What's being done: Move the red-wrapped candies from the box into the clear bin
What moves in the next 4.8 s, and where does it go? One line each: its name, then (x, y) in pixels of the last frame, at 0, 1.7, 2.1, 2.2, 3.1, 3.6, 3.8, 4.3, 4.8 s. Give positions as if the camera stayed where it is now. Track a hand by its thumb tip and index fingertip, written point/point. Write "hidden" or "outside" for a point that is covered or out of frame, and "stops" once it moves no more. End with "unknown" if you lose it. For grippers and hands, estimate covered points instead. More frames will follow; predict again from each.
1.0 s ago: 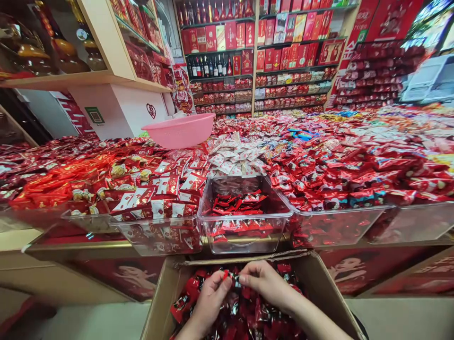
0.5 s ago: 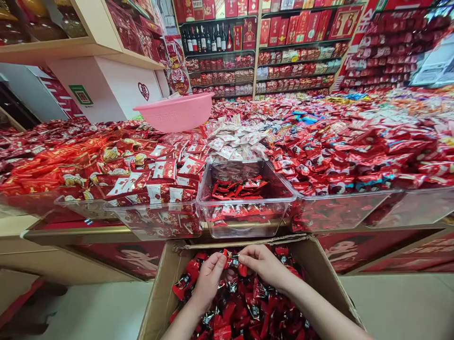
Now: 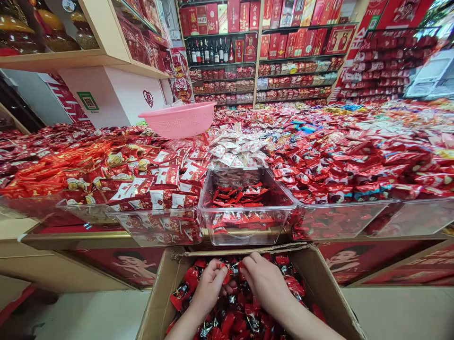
left hand: (228, 267)/(227, 272) (228, 280)/(230, 283) (227, 302)/(232, 275) (226, 303)/(232, 277) (236, 275)/(237, 281) (241, 289)/(238, 282) (239, 288)/(236, 282) (240, 286)/(235, 293) (239, 289)/(242, 288)
right hand: (245, 268)/(244, 272) (250, 190)/(247, 186) (240, 308)/(236, 307) (243, 302)/(239, 299) (241, 270)/(244, 274) (241, 268)/(242, 274) (243, 269)/(245, 271) (241, 303)/(239, 291) (245, 280)/(240, 281)

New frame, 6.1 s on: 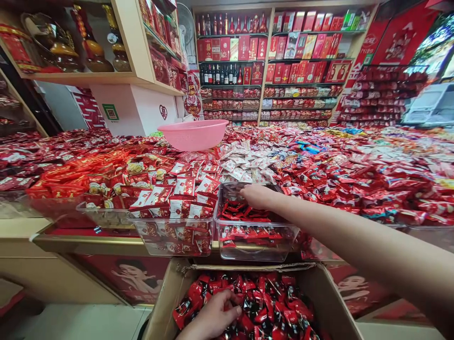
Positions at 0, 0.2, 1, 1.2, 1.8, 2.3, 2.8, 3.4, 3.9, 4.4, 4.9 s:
bunch of red-wrapped candies: hidden hidden hidden hidden hidden hidden hidden (239, 301) (242, 298) (247, 291) (240, 296)
left hand: (239, 310)/(239, 306) (240, 312)/(240, 307) (239, 311)/(239, 307) (240, 311)/(241, 307) (240, 311)/(240, 308) (240, 311)/(239, 307) (237, 308)/(241, 307) (244, 305)/(237, 299) (241, 294)/(238, 294) (239, 288)/(235, 290) (234, 280)/(234, 282)
right hand: (247, 199)/(245, 201) (249, 205)/(248, 205) (233, 202)/(232, 199) (233, 215)/(234, 209) (226, 220)/(228, 207) (224, 216)/(230, 205) (236, 197)/(240, 194) (249, 326)/(246, 312) (248, 300)/(246, 297) (258, 290)/(254, 292) (256, 313)/(248, 308)

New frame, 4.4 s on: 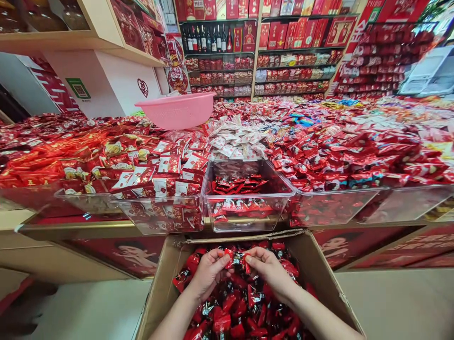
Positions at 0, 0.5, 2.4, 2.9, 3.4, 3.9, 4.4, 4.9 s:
bunch of red-wrapped candies: hidden hidden hidden (237, 267) (234, 270) (232, 261) (234, 257) (230, 259)
right hand: (247, 256)/(244, 259) (245, 275)/(238, 272) unknown

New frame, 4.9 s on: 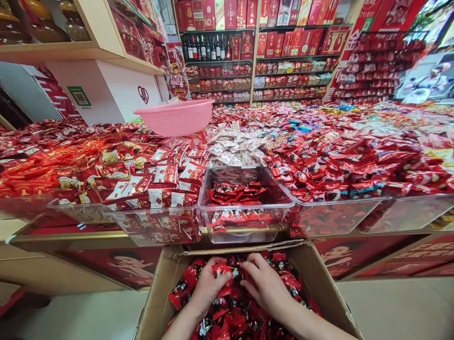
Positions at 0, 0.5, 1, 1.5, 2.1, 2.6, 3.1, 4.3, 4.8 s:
bunch of red-wrapped candies: hidden hidden hidden hidden (219, 277) (222, 276) hidden (235, 273) (236, 270)
left hand: (232, 272)/(225, 262) (233, 273)/(227, 261) (230, 269)/(225, 259) (220, 264)/(224, 261) (223, 288)/(226, 271) (227, 287)/(226, 269) (232, 279)/(228, 268) (234, 277)/(232, 269) (231, 268)/(237, 273)
right hand: (247, 284)/(239, 268) (247, 284)/(239, 270) (246, 285)/(242, 270) (249, 271)/(235, 267) (209, 189)/(212, 184) (214, 196)/(213, 186) (221, 298)/(223, 291) (242, 268)/(242, 275) (242, 263)/(244, 270)

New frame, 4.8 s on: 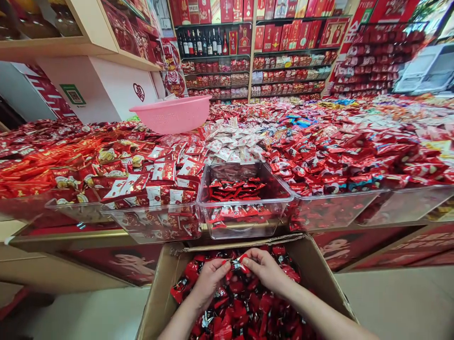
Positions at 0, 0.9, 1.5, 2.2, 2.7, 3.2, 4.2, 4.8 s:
left hand: (231, 263)/(237, 267) (223, 258)/(229, 272) (228, 276)/(228, 275) (229, 277)/(229, 276) (225, 289)/(231, 262) (229, 287)/(232, 282) (233, 280)/(236, 277) (233, 280)/(233, 263)
right hand: (242, 258)/(244, 264) (243, 282)/(234, 280) (241, 172)/(242, 175) (241, 175)/(241, 179) (241, 281)/(234, 268) (243, 273)/(232, 267) (243, 268)/(235, 264) (237, 274)/(237, 271)

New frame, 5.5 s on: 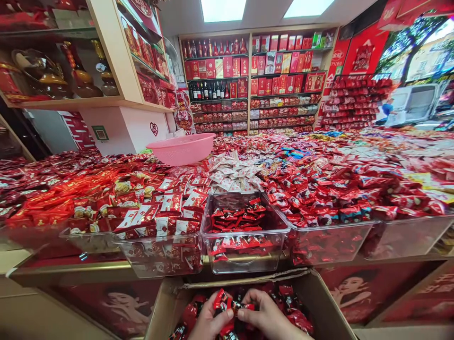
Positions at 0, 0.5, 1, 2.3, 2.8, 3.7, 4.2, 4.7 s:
bunch of red-wrapped candies: (233, 305) (234, 306) (236, 307) (222, 203) (223, 219) (224, 214) hidden hidden
bunch of red-wrapped candies: hidden hidden hidden (221, 312) (221, 312) (223, 311) (230, 313) (238, 315)
right hand: (238, 313)/(245, 310) (246, 301)/(242, 304) (246, 314)/(243, 305) (228, 206)/(227, 206) (228, 227)/(235, 218) (227, 226)/(231, 212) (221, 306)/(223, 306) (242, 329)/(246, 322)

